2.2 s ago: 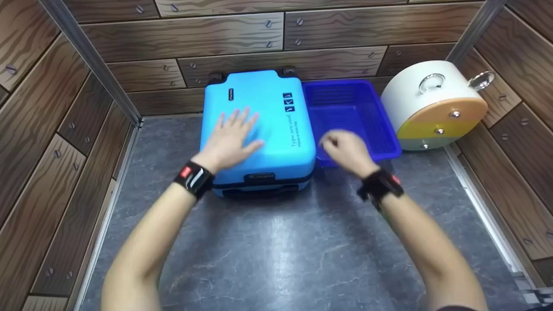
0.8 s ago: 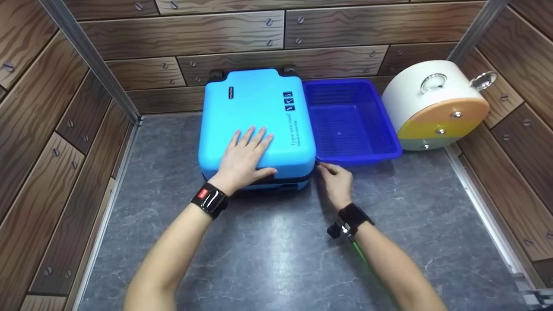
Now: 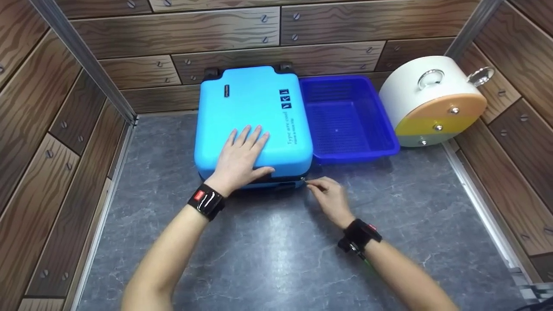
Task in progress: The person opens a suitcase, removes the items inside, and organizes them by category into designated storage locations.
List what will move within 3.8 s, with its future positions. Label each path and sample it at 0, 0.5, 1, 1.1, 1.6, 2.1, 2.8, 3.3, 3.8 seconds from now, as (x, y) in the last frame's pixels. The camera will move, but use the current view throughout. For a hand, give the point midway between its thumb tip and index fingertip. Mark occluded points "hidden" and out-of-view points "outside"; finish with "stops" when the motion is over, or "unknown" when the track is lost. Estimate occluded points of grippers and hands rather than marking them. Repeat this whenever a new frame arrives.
left hand: (279, 156) (243, 158) unknown
right hand: (314, 188) (314, 188) (297, 192) (291, 193) (256, 197) (274, 169) (282, 156) (281, 156) unknown

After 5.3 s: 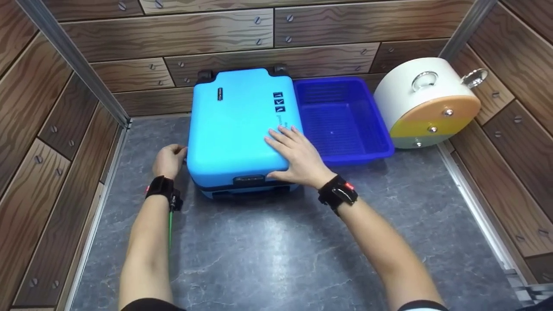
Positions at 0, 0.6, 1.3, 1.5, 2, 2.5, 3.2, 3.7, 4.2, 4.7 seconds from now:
light blue hard-shell suitcase: (246, 129) (246, 129) (247, 129) (244, 131) (235, 140) (228, 146) (225, 143) (230, 139) (234, 136) (237, 130)
left hand: (199, 154) (198, 120) (223, 132) (221, 137) (215, 154) (214, 172) (234, 177) (256, 166) (260, 144) (248, 152)

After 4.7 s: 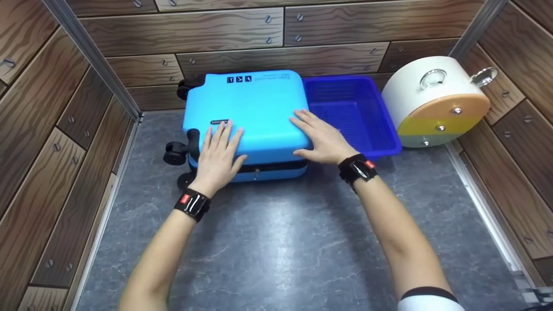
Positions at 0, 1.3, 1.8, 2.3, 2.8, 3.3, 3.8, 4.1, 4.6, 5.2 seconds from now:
left hand: (255, 146) (265, 176) (263, 172) (235, 174) (207, 173) (196, 168) (194, 160) (194, 158) (168, 141) (227, 125)
right hand: (299, 140) (288, 136) stops

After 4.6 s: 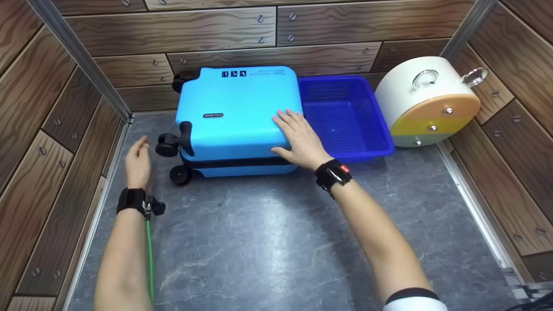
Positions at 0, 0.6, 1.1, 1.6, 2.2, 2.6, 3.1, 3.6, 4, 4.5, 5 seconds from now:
light blue hard-shell suitcase: (239, 120) (238, 120) (237, 122) (232, 122) (229, 125) (229, 125) (228, 128) (229, 131) (229, 130) (232, 128) (240, 125)
left hand: (159, 143) (220, 126) (221, 133) unknown

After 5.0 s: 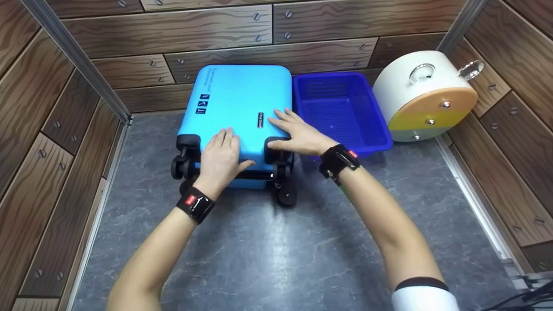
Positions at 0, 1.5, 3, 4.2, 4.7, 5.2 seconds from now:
left hand: (255, 154) (293, 179) (286, 186) (225, 185) (204, 184) (194, 168)
right hand: (278, 135) (263, 143) unknown

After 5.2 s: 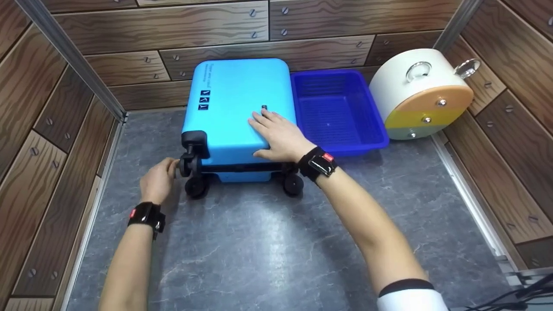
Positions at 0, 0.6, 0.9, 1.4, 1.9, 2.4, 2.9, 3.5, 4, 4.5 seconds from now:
light blue hard-shell suitcase: (239, 118) (242, 117) (242, 118) (243, 118) (243, 117) (238, 112) (218, 105) (199, 114) (192, 122) (192, 127)
left hand: (191, 166) (193, 155) (188, 142) (221, 144) (222, 146) (218, 143) (209, 140) (172, 138) (143, 145) (137, 165)
right hand: (260, 142) (263, 140) (264, 140) (291, 129) (300, 130) (296, 107) (269, 86) (281, 164) (284, 170) (287, 168)

